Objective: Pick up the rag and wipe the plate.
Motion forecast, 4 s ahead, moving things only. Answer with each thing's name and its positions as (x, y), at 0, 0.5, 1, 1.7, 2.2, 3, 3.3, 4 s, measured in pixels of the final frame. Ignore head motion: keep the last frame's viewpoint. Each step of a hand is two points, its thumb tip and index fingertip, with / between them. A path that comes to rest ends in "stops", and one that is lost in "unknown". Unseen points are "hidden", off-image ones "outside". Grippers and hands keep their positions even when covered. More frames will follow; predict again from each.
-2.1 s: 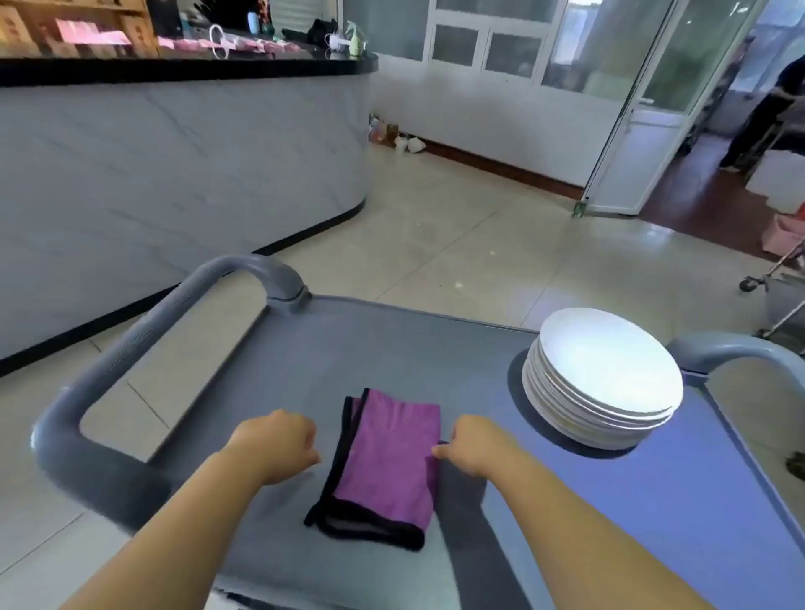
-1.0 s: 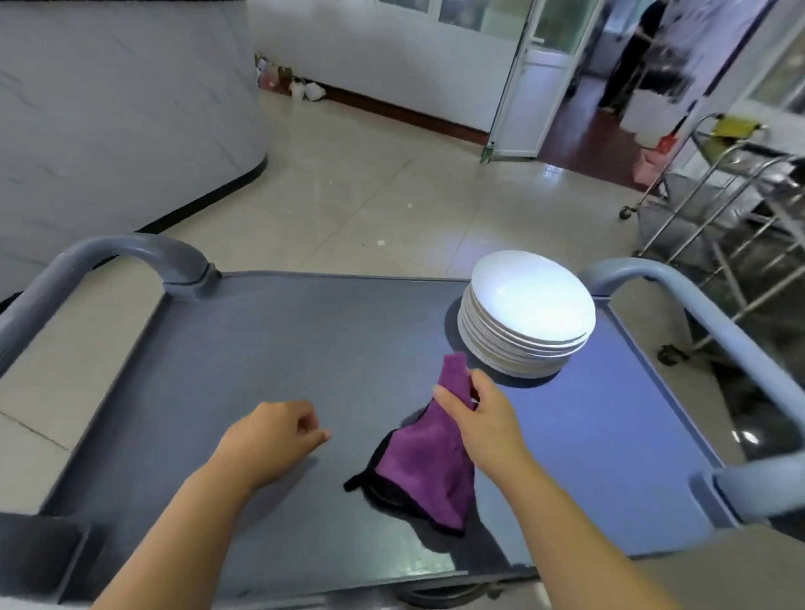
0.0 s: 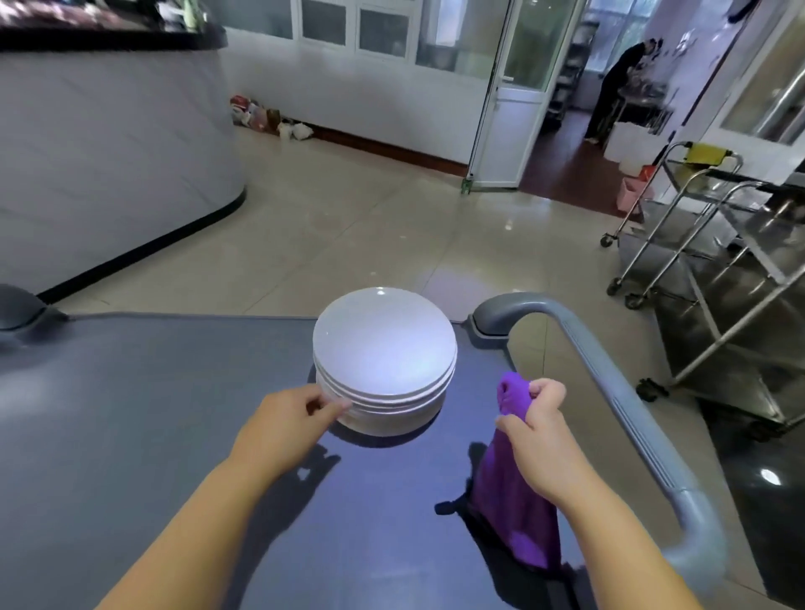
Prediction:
purple rag with black trim: (513, 491) (511, 435) (514, 427) (535, 451) (605, 392) (561, 376) (565, 404) (513, 390)
white round plate: (384, 341) (388, 340) (387, 341) (404, 366) (469, 413) (489, 369) (486, 401) (437, 341)
left hand: (346, 397)/(328, 422) (348, 359)/(318, 365) (345, 360)/(323, 378) (337, 350)/(350, 329) (405, 370)/(424, 355) (426, 335)/(441, 316) (439, 359)/(446, 349) (370, 335)/(375, 335)
right hand: (505, 412)/(522, 393) (479, 369)/(480, 349) (509, 369)/(500, 362) (540, 382)/(538, 386) (593, 334)/(594, 332) (556, 313)/(564, 300) (541, 335)/(546, 335) (517, 311)/(515, 334)

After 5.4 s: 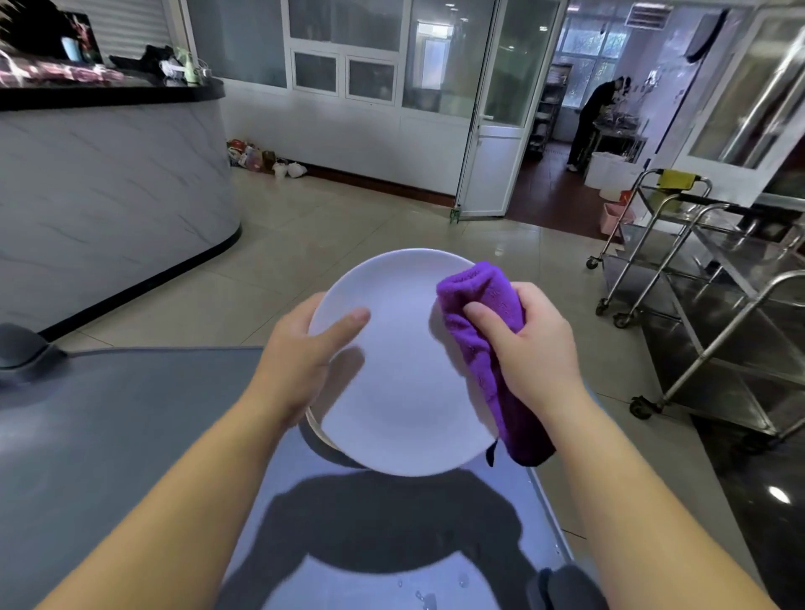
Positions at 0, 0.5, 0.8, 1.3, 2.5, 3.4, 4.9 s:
purple rag with black trim: (488, 358) (492, 369) (478, 362) (491, 365) (484, 392) (441, 288) (415, 381)
white round plate: (405, 362) (417, 344) (409, 325) (407, 358) (411, 369) (405, 376) (387, 393)
left hand: (369, 312)/(361, 306) (363, 317)/(357, 317) (339, 293)/(344, 306) (353, 300)/(355, 307) (353, 309)/(365, 323) (359, 333)/(373, 341) (367, 356)/(362, 361)
right hand: (471, 300)/(485, 301) (493, 303)/(503, 313) (495, 296)/(504, 304) (492, 302)/(509, 304) (490, 333)/(500, 343) (427, 322)/(431, 290) (442, 420)/(417, 381)

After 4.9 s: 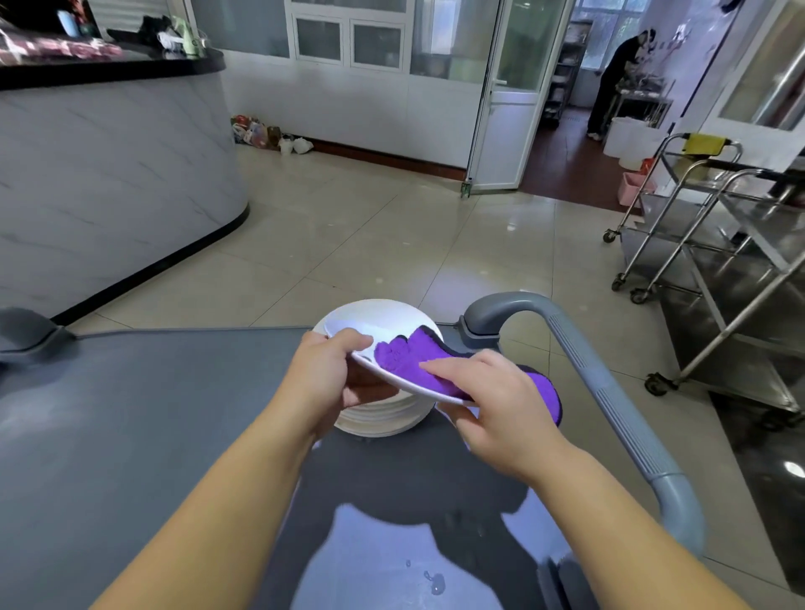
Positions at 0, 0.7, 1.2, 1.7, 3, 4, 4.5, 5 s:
purple rag with black trim: (421, 362) (532, 413) (532, 325) (452, 342) (478, 375) (500, 369) (497, 360) (503, 356)
white round plate: (392, 375) (414, 358) (403, 367) (393, 388) (398, 311) (400, 317) (394, 297) (404, 299)
left hand: (370, 337)/(366, 342) (388, 349)/(360, 310) (391, 355)/(346, 329) (394, 362)/(359, 345) (370, 303)/(338, 294) (366, 302)/(329, 282) (364, 299)/(329, 273) (372, 293)/(332, 272)
right hand: (451, 402)/(423, 362) (458, 362)/(468, 311) (553, 247)/(544, 277) (458, 308)/(442, 274) (522, 276)/(499, 309) (509, 246)/(505, 291) (507, 236)/(497, 273) (508, 243)/(502, 270)

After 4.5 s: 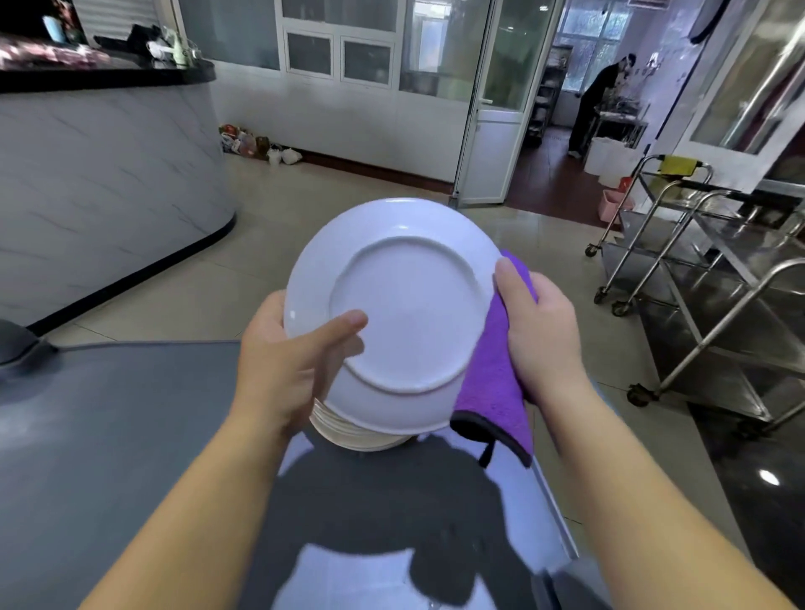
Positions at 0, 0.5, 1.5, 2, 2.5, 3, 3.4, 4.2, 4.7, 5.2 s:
purple rag with black trim: (494, 377) (501, 373) (506, 367) (515, 366) (448, 401) (479, 295) (399, 353) (424, 362) (545, 398) (520, 463)
white round plate: (396, 316) (404, 318) (410, 309) (413, 317) (418, 302) (413, 320) (395, 322) (379, 335) (439, 318) (428, 350)
left hand: (367, 319)/(332, 291) (376, 312)/(335, 291) (382, 305)/(341, 282) (387, 314)/(346, 288) (356, 290)/(351, 301) (364, 295)/(362, 320) (333, 289)/(325, 328) (333, 299)/(323, 324) (428, 341)/(430, 311) (432, 388)/(430, 389)
right hand: (504, 258)/(494, 292) (505, 264)/(500, 290) (515, 265)/(515, 290) (519, 262)/(514, 274) (507, 335)/(483, 349) (476, 296)/(491, 268) (427, 380)/(401, 346) (436, 386)/(419, 358) (535, 258)/(497, 334) (514, 361)/(511, 387)

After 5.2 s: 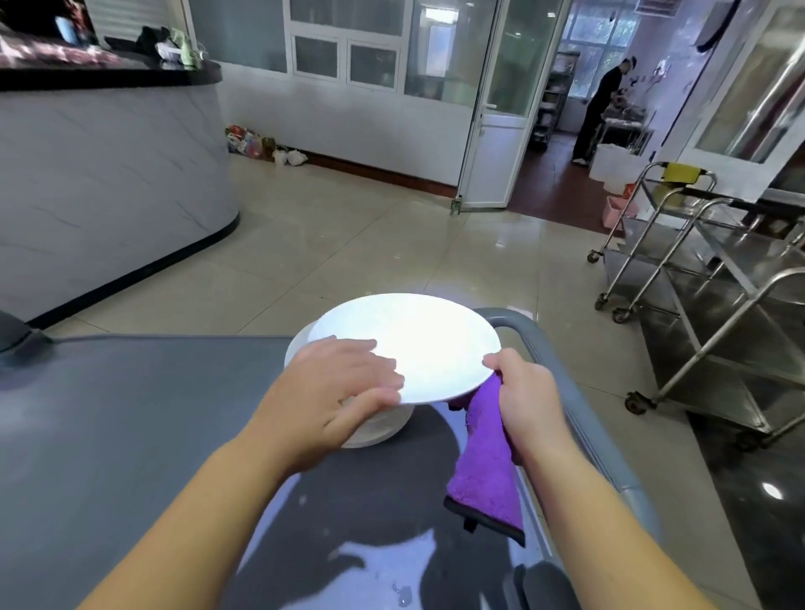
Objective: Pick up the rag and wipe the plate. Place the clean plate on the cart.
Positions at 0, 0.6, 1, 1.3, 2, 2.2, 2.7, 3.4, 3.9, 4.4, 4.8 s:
purple rag with black trim: (487, 459) (375, 468) (270, 481) (224, 477) (216, 486) (226, 490) (329, 535) (460, 484) (449, 464) (448, 476) (437, 468)
white round plate: (404, 347) (247, 374) (65, 449) (33, 458) (57, 417) stops
white round plate: (352, 390) (352, 390) (352, 390) (352, 390) (352, 390) (352, 390) (352, 390) (353, 362) (346, 368) (326, 381) (314, 385)
left hand: (395, 381)/(400, 384) (162, 431)/(167, 415) outside outside outside outside (173, 499)/(168, 509) (322, 377)/(291, 392) (311, 397)/(296, 399) (294, 410)/(268, 411) (281, 416)/(248, 419)
right hand: (486, 358)/(482, 384) (328, 368)/(327, 390) (196, 414)/(217, 425) (174, 420)/(191, 428) (182, 432)/(198, 416) (192, 436)/(207, 429) (281, 476)/(299, 475) (437, 415)/(440, 425) (448, 408)/(452, 427) (436, 445)/(437, 409) (440, 457)/(435, 430)

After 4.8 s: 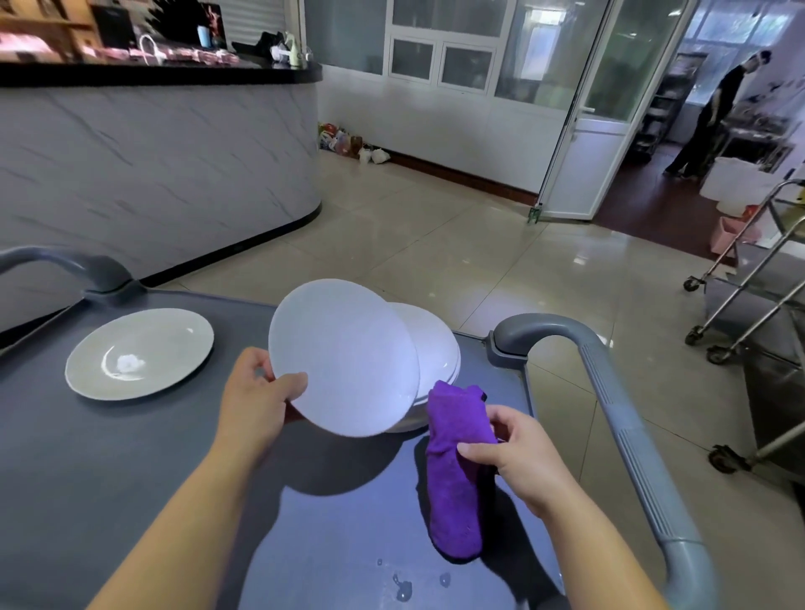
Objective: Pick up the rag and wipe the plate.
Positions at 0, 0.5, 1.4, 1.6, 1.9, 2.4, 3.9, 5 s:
purple rag with black trim: (457, 468) (470, 456) (399, 373) (394, 344) (391, 345) (396, 348) (420, 378) (447, 359)
white round plate: (343, 357) (326, 336) (312, 370) (320, 384) (328, 393) (340, 388) (363, 315) (383, 309)
left hand: (308, 381)/(276, 377) (261, 329)/(248, 317) (270, 308)/(273, 301) (273, 320)/(273, 310) (283, 324)/(279, 309) (293, 319)/(294, 307) (298, 297)/(299, 283) (309, 267)/(316, 272)
right hand: (461, 457)/(461, 428) (469, 410)/(467, 393) (412, 312)/(408, 278) (413, 281)/(408, 243) (422, 283)/(421, 254) (366, 291)/(414, 300) (446, 296)/(444, 321) (477, 278)/(474, 305)

